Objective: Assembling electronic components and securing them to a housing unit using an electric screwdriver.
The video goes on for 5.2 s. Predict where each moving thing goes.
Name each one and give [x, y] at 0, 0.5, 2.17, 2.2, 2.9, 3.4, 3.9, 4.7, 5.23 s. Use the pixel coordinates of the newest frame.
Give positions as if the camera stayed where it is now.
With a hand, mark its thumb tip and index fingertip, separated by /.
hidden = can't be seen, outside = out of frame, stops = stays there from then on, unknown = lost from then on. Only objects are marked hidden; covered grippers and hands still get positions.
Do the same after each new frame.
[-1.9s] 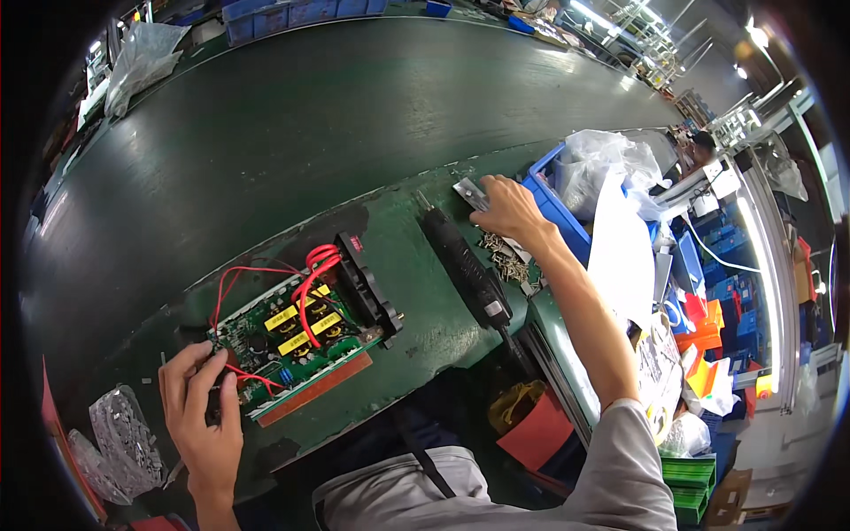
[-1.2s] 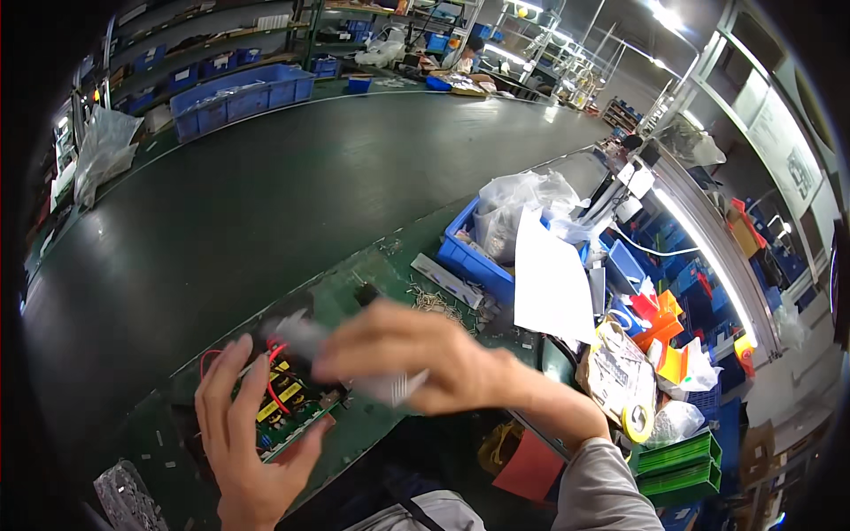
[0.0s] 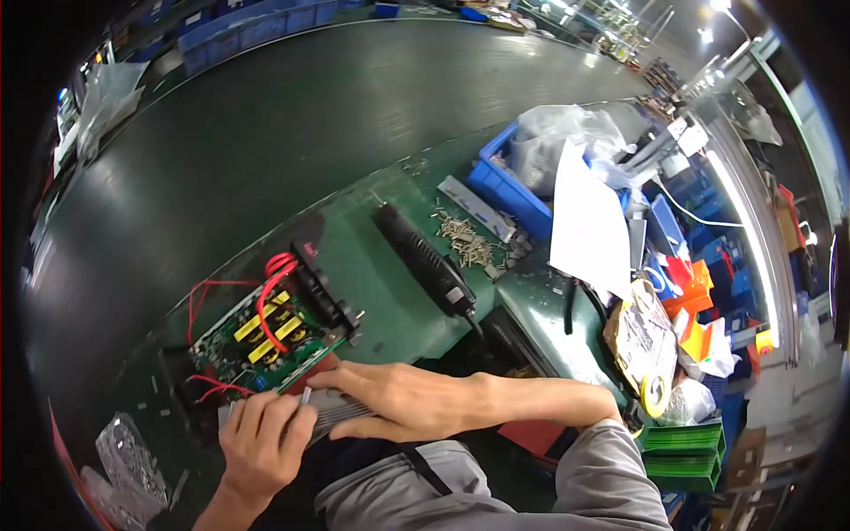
ribbed aluminium heat sink bar: [308, 410] [308, 410] [298, 395] [297, 395] [276, 421] [269, 410] [280, 423] [290, 413] [269, 419]
left hand: [300, 424]/[303, 409] [293, 429]/[293, 409] [269, 431]/[257, 409] [265, 436]/[252, 413] [263, 460]/[250, 426] [254, 444]/[240, 411] [267, 461]/[245, 426] [274, 431]/[267, 406] [256, 458]/[237, 424]
right hand: [339, 440]/[315, 380] [359, 402]/[339, 390] [354, 372]/[329, 354] [353, 372]/[328, 353] [308, 415]/[284, 388] [312, 402]/[280, 380] [316, 409]/[289, 389] [319, 411]/[284, 386] [305, 415]/[266, 398]

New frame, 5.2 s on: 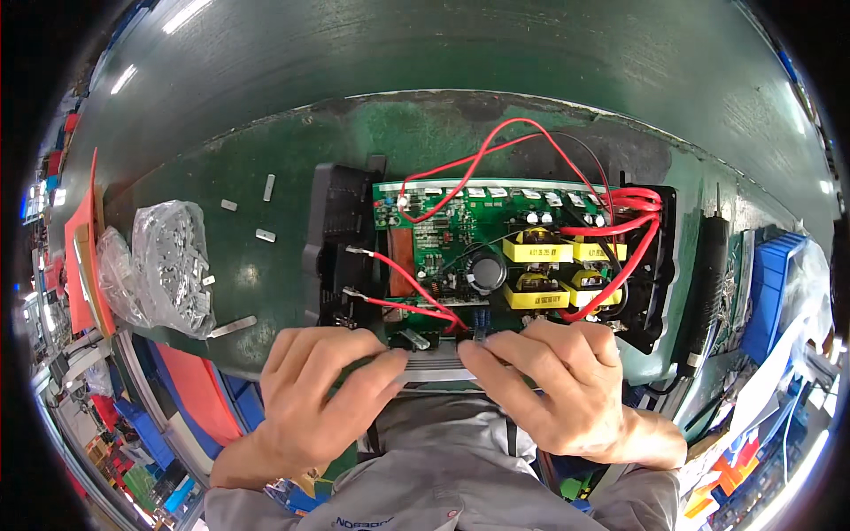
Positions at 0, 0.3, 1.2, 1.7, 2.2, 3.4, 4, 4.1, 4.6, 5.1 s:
ribbed aluminium heat sink bar: [445, 366] [447, 368] [453, 368] [454, 371] [450, 371] [454, 375] [467, 369] [485, 371] [510, 370] [507, 368]
left hand: [378, 382]/[393, 354] [383, 371]/[393, 339] [409, 382]/[416, 351] [407, 383]/[417, 360] [408, 385]/[410, 367] [406, 385]/[421, 357] [403, 366]/[418, 346] [420, 378]/[434, 352] [505, 382]/[536, 362] [491, 386]/[514, 354]
right hand: [496, 387]/[470, 349] [473, 381]/[445, 342] [516, 376]/[497, 345] [470, 334]/[483, 309] [475, 319]/[473, 295] [501, 388]/[479, 354] [518, 393]/[504, 380] [602, 383]/[616, 375] [698, 370]/[715, 364] [698, 339]/[719, 326]

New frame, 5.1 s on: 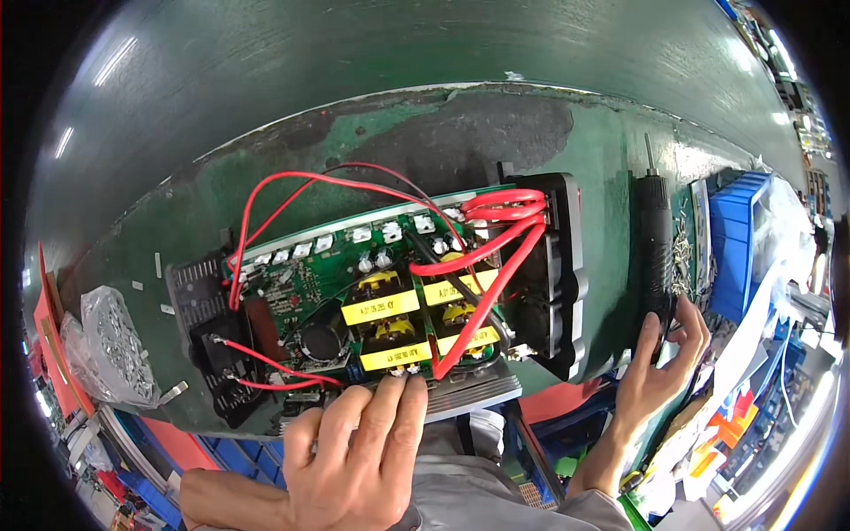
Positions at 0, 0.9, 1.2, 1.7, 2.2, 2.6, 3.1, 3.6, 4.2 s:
ribbed aluminium heat sink bar: [405, 402] [405, 402] [393, 389] [390, 377] [392, 378] [395, 378] [396, 378] [390, 384] [404, 382]
black electric screwdriver: [655, 255] [655, 255] [598, 365] [433, 433] [437, 433] [438, 440] [438, 448] [458, 439] [469, 428]
left hand: [397, 420]/[405, 390] [380, 421]/[399, 385] [378, 400]/[400, 372] [375, 389]/[392, 369] [385, 387]/[399, 369] [384, 386]/[399, 368] [379, 387]/[394, 367] [382, 390]/[399, 369] [423, 376]/[436, 352]
right hand: [653, 317]/[678, 298] [631, 318]/[679, 290] [557, 408]/[611, 371] [419, 480]/[440, 428] [456, 456]/[440, 422] [471, 466]/[440, 421] [473, 454]/[415, 433] [486, 452]/[454, 420] [496, 452]/[461, 413]

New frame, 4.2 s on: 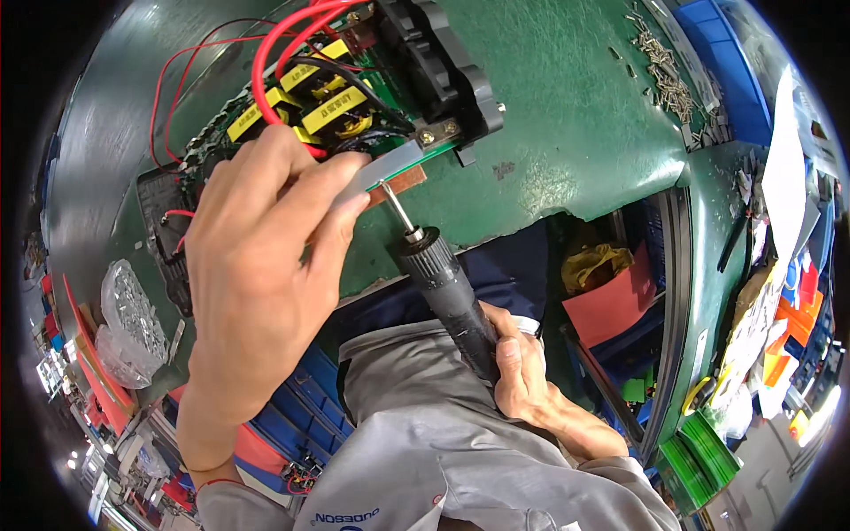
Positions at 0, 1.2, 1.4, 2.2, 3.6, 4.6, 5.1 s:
ribbed aluminium heat sink bar: [312, 208] [312, 247] [309, 248] [303, 252] [302, 244] [295, 226] [321, 248]
black electric screwdriver: [456, 303] [486, 334] [493, 349] [481, 345] [472, 330] [409, 328] [441, 354]
left hand: [341, 205]/[336, 163] [356, 242]/[359, 195] [344, 255]/[352, 198] [340, 263]/[337, 208] [287, 286]/[269, 238] [274, 264]/[267, 228] [291, 293]/[287, 240]
right hand: [505, 340]/[467, 305] [554, 339]/[474, 372] [550, 350]/[480, 384] [531, 355]/[473, 359] [506, 345]/[479, 342] [443, 363]/[425, 327] [473, 369]/[438, 359]

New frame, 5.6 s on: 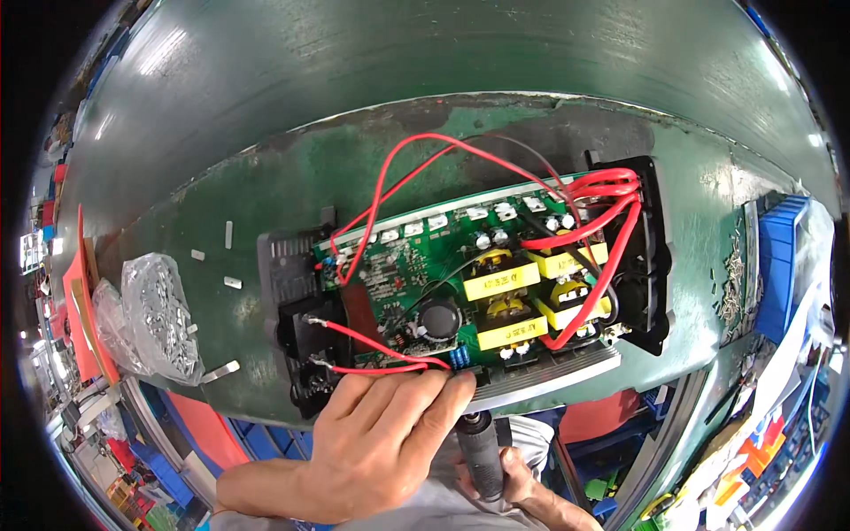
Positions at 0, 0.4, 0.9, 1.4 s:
ribbed aluminium heat sink bar: [483, 392] [473, 381] [457, 394] [472, 356]
black electric screwdriver: [481, 454] [530, 439] [505, 441] [463, 434]
left hand: [431, 412]/[454, 381] [420, 422]/[437, 379] [393, 419]/[403, 384] [391, 409]/[394, 382]
right hand: [506, 453]/[452, 464] [556, 452]/[511, 437] [522, 455]/[501, 446] [493, 461]/[477, 433]

